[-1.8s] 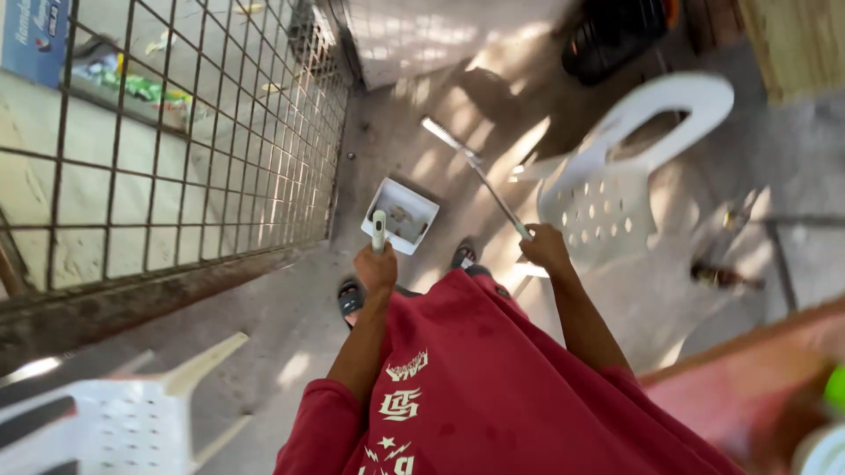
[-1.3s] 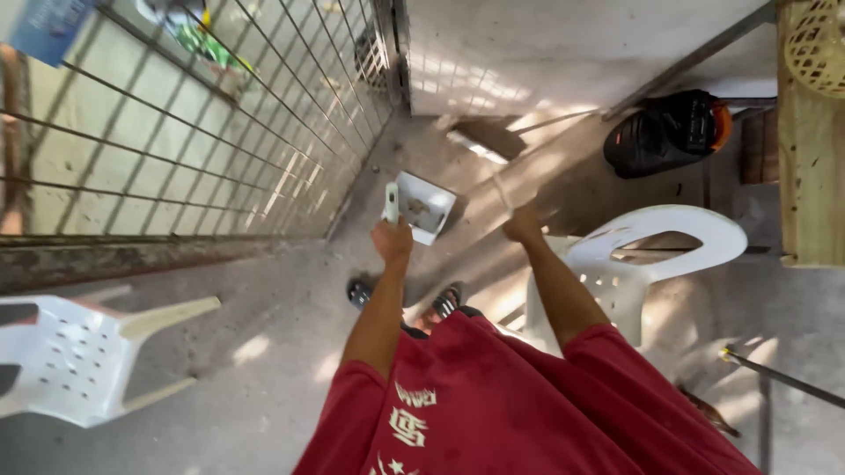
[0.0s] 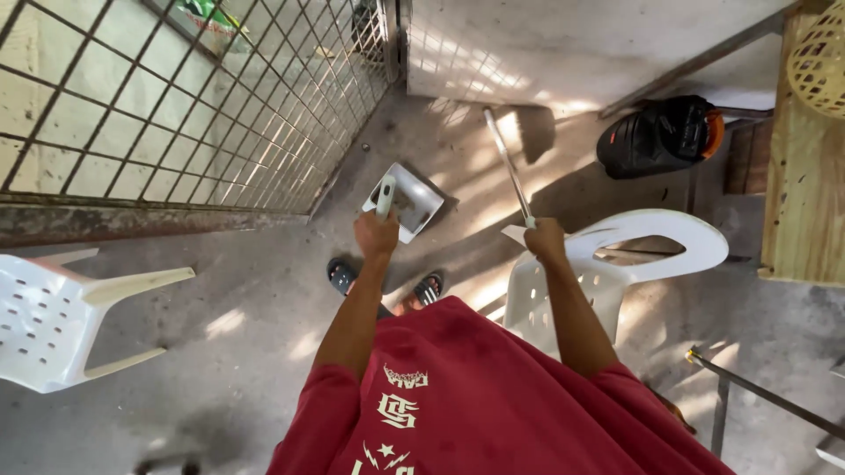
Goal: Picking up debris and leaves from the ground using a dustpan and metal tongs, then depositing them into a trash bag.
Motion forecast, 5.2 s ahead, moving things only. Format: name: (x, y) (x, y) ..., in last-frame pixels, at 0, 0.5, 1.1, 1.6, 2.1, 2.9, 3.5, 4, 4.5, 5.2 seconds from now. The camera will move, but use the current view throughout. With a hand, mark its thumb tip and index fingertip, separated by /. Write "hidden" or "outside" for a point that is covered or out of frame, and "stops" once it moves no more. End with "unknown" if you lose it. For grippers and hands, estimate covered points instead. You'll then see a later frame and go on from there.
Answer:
white long-handled dustpan: (403, 203) (394, 227) (384, 240) (365, 252) (345, 267) (317, 298) (269, 342) (246, 356) (223, 368) (196, 391)
small broom with metal handle: (510, 168) (461, 229) (429, 247) (449, 169) (396, 247) (377, 284) (346, 281) (336, 282) (294, 334) (275, 325)
left hand: (388, 202)/(381, 209) (394, 241)/(387, 244) (370, 252)/(365, 254) (353, 286)/(352, 292) (349, 298)/(350, 301) (313, 324)/(313, 328) (266, 366)/(269, 369) (238, 388)/(242, 391) (209, 388)/(215, 391) (168, 428)/(175, 429)
right hand: (530, 229)/(527, 224) (496, 279)/(498, 274) (473, 295)/(473, 286) (481, 225)/(483, 219) (461, 278)/(460, 275) (437, 327)/(440, 314) (378, 329)/(388, 320) (391, 337)/(392, 319) (344, 366)/(348, 357) (321, 354)/(323, 349)

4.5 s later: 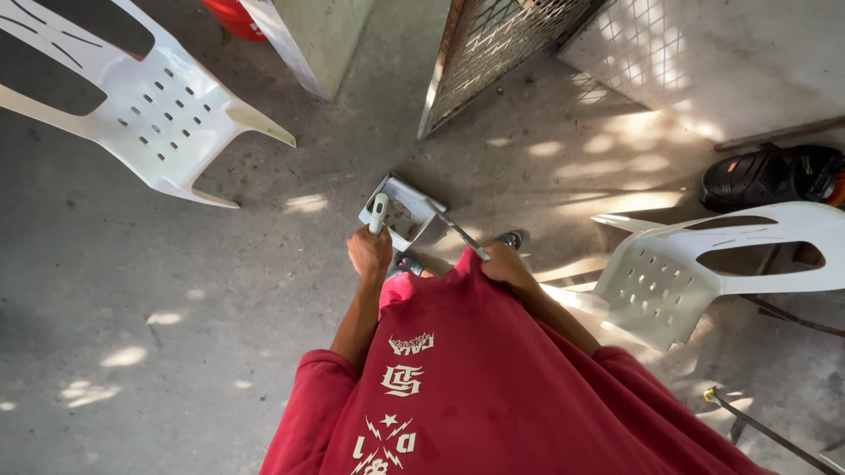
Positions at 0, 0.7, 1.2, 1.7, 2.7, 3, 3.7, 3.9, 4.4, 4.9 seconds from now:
white long-handled dustpan: (397, 214) (360, 227) (329, 245) (311, 266) (289, 125) (302, 91) (319, 47) (337, 12) outside outside
small broom with metal handle: (442, 218) (415, 208) (392, 171) (355, 250) (364, 121) (389, 78) (452, 50) (444, 34) outside (508, 0)
left hand: (381, 226)/(378, 233) (325, 250)/(324, 256) (302, 291)/(304, 297) (291, 321)/(294, 325) (269, 239)/(284, 249) (273, 185)/(284, 194) (238, 151)/(239, 175) (253, 109)/(247, 129) outside/(322, 5) outside
right hand: (485, 262)/(484, 257) (450, 250)/(450, 246) (449, 214)/(444, 206) (420, 252)/(421, 250) (421, 160)/(420, 158) (424, 137)/(423, 142) (442, 127)/(444, 126) (436, 115)/(437, 114) (456, 88)/(470, 91) (499, 64)/(496, 69)

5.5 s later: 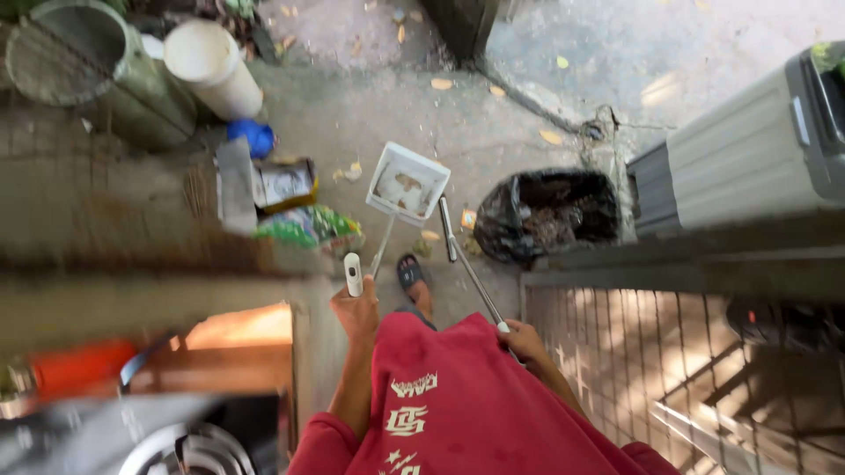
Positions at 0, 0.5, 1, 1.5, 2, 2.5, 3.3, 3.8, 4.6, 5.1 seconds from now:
white long-handled dustpan: (407, 185) (375, 83) (355, 40) outside outside (517, 7) (521, 21) (518, 18) (502, 18) (488, 9)
small broom with metal handle: (462, 259) (454, 168) (457, 118) (505, 87) (541, 72) (565, 96) (571, 110) (599, 123) (576, 88) (513, 56)
clear white plastic wrapper: hidden hidden hidden (573, 175) (573, 175) (573, 175) (573, 175) (573, 175) (573, 175) (477, 108)
dry yellow leaf: (552, 137) (552, 137) (552, 137) (552, 137) (552, 137) (552, 137) (552, 137) (552, 137) (552, 137) (488, 4)
left hand: (366, 275)/(370, 296) (334, 177)/(336, 198) (336, 115)/(335, 133) (383, 29)/(377, 39) outside (477, 8)/(470, 13) (485, 14)/(478, 19) (477, 13)/(468, 17) (472, 14)/(464, 19) outside/(463, 7)
right hand: (495, 331)/(493, 323) (476, 238)/(475, 234) (477, 164)/(472, 166) (497, 117)/(496, 119) (516, 95)/(516, 94) (539, 118)/(537, 117) (550, 130)/(547, 130) (555, 131)/(553, 133) (547, 110)/(544, 112) (519, 88)/(521, 92)

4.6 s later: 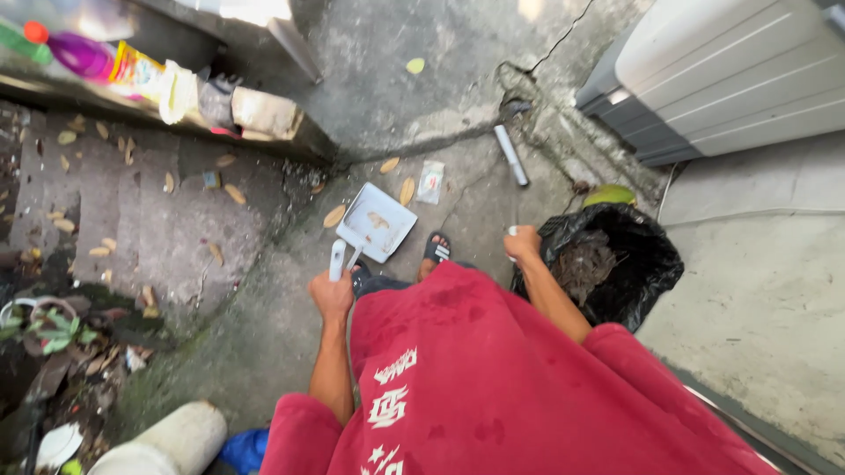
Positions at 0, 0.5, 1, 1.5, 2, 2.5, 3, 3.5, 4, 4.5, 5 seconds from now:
white long-handled dustpan: (375, 223) (354, 239) (324, 260) (329, 259) (334, 252) (340, 254) (336, 263) (296, 298) (246, 354) stops
small broom with metal handle: (514, 178) (423, 232) (393, 224) (421, 206) (471, 191) (396, 235) (368, 227) (358, 243) (325, 278) (312, 273) (293, 314)
clear white plastic wrapper: (430, 182) (379, 225) (343, 246) (348, 243) (356, 239) (358, 239) (351, 250) (319, 282) (267, 336) (266, 341) (260, 343)
dry yellow leaf: (407, 191) (351, 232) (324, 258) (326, 257) (330, 252) (334, 252) (329, 263) hidden hidden hidden hidden
dry yellow leaf: (389, 165) (389, 165) (389, 165) (389, 165) (389, 165) (389, 165) (312, 247) hidden hidden hidden hidden
dry yellow leaf: (334, 215) (334, 215) (334, 215) (334, 215) (334, 215) (334, 215) (334, 215) (334, 215) (334, 215) (222, 359) hidden
left hand: (345, 267)/(343, 279) (326, 259)/(326, 267) (310, 273)/(313, 280) (310, 262)/(313, 267) (306, 259)/(306, 266) (308, 257)/(308, 264) (305, 266)/(307, 271) (266, 329)/(268, 336) (219, 378)/(221, 382) (203, 378)/(208, 380) (203, 376)/(207, 380)
right hand: (510, 238)/(507, 238) (477, 279)/(476, 266) (432, 270)/(438, 263) (448, 262)/(455, 258) (509, 250)/(509, 237) (449, 271)/(449, 263) (419, 271)/(418, 261) (428, 296)/(423, 276) (360, 309)/(365, 304) (356, 326)/(357, 315) (367, 349)/(363, 336)

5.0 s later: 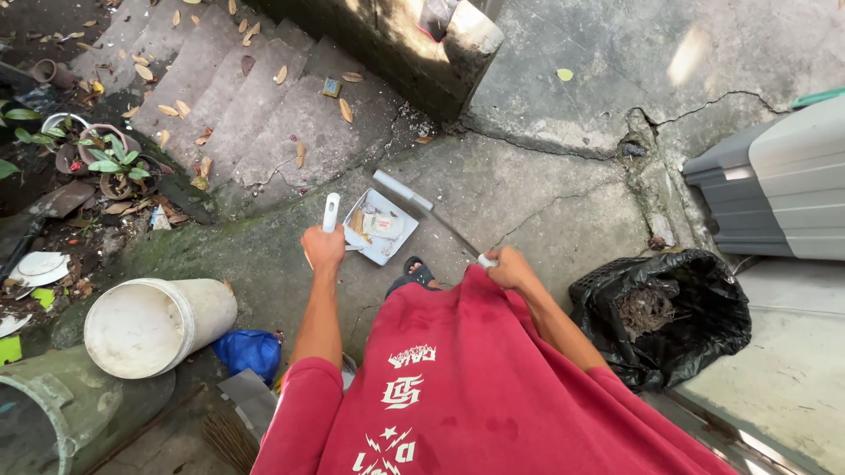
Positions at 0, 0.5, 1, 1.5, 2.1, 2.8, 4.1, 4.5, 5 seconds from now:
white long-handled dustpan: (378, 227) (464, 185) (816, 245) outside outside (829, 432) (754, 325) (617, 272) (559, 327)
small broom with metal handle: (430, 211) (525, 222) (549, 316) (600, 302) (617, 365) (611, 356) (545, 330) (534, 379) (574, 394)
clear white plastic wrapper: (383, 226) (471, 189) (816, 253) (833, 438) hidden hidden hidden hidden hidden
left hand: (337, 225)/(332, 232) (416, 225)/(407, 230) (624, 347)/(626, 345) (655, 449)/(660, 441) (646, 455)/(646, 444) (624, 446)/(627, 435) (590, 237)/(591, 234) (543, 203)/(532, 197) (550, 306)/(544, 300)
right hand: (489, 271)/(482, 260) (539, 297)/(542, 282) (549, 380)/(546, 367) (562, 420)/(565, 406) (576, 442)/(581, 425) (573, 431)/(577, 414) (457, 380)/(469, 379) (460, 395)/(465, 397) (536, 396)/(537, 393)

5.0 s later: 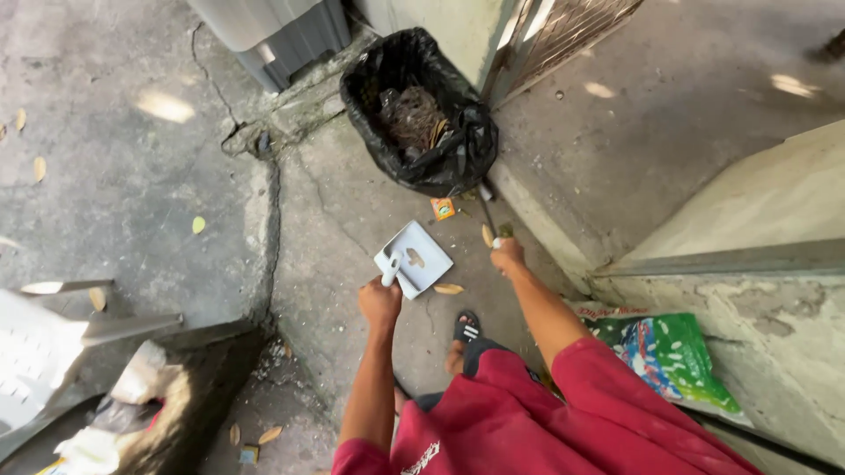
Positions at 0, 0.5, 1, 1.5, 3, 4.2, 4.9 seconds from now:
white long-handled dustpan: (412, 260) (423, 246) (426, 249) (430, 254) (347, 309) (343, 316) (417, 387)
small broom with metal handle: (487, 211) (486, 234) (459, 262) (531, 251) (478, 313) (409, 339) (516, 375)
dry yellow leaf: (449, 288) (449, 288) (449, 288) (449, 288) (449, 288) (376, 277) (424, 313)
left hand: (391, 275)/(387, 279) (394, 245)/(390, 249) (401, 247)/(396, 251) (420, 254)/(413, 256) (329, 303)/(325, 301) (316, 322)/(314, 322) (390, 406)/(385, 407)
right hand: (495, 250)/(494, 247) (542, 297)/(539, 286) (525, 313)/(517, 304) (551, 311)/(547, 306) (470, 371)/(469, 370) (451, 439)/(456, 421) (519, 456)/(521, 449)

